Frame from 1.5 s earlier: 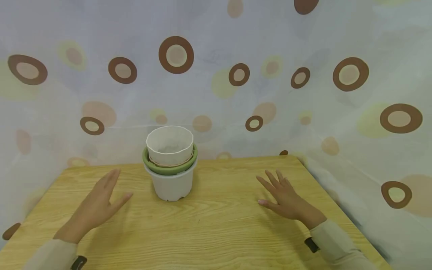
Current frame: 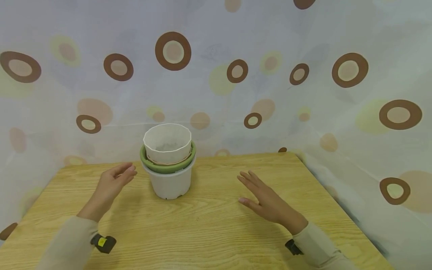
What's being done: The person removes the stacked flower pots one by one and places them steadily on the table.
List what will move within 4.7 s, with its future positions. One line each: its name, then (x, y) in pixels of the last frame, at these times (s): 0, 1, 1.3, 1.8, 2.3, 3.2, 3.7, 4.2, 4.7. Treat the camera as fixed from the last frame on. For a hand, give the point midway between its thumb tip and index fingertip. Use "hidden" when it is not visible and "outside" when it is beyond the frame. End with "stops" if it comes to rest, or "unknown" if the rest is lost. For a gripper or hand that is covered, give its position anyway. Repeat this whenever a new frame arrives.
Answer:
left hand: (141, 163) (153, 162) stops
right hand: (242, 186) (239, 187) (239, 188) (233, 181) (213, 164) (184, 152) stops

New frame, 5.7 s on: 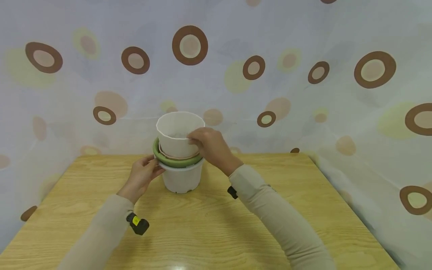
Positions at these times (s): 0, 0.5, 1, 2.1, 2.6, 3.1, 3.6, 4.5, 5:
small white flower pot: (180, 136) (181, 131) (184, 126) (203, 123) (217, 123) (229, 127) (232, 134) (230, 151) (227, 159)
right hand: (195, 139) (196, 132) (198, 128) (217, 122) (229, 123) (240, 128) (242, 135) (240, 154) (236, 162)

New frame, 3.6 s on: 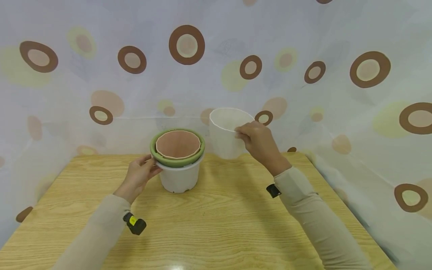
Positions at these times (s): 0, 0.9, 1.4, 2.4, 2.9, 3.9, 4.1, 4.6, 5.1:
small white flower pot: (229, 133) (227, 151) (224, 158) (224, 164) stops
right hand: (239, 134) (237, 153) (234, 161) (233, 169) (232, 169) (230, 170) (229, 169) (229, 162) (232, 152)

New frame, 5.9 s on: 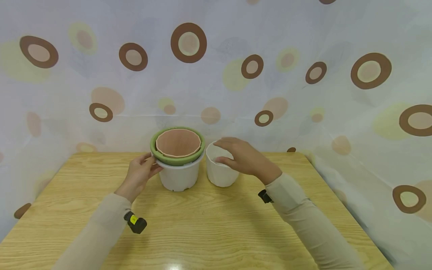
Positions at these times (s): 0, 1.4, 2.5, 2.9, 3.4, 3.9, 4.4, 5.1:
right hand: (220, 152) (188, 150) (177, 154) (178, 158) (178, 156) (180, 158) (184, 158) (185, 159)

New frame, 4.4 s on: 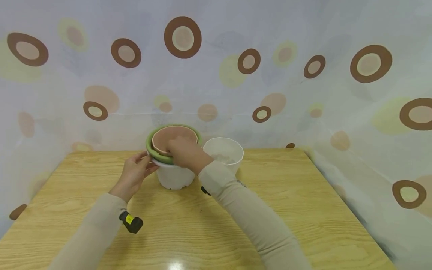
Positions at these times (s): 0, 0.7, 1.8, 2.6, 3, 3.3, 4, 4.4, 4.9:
right hand: (180, 156) (181, 158) (180, 152) (182, 153) (183, 150) (183, 148) (186, 142) (186, 140) (184, 138)

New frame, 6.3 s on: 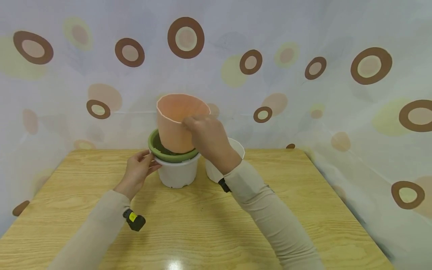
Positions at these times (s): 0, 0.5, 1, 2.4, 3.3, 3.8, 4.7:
peach pink flower pot: (182, 124) (184, 124) (184, 126) (179, 143) (175, 157) (173, 169) (171, 188)
right hand: (197, 128) (198, 129) (200, 132) (201, 153) (195, 170) (194, 181) (191, 198)

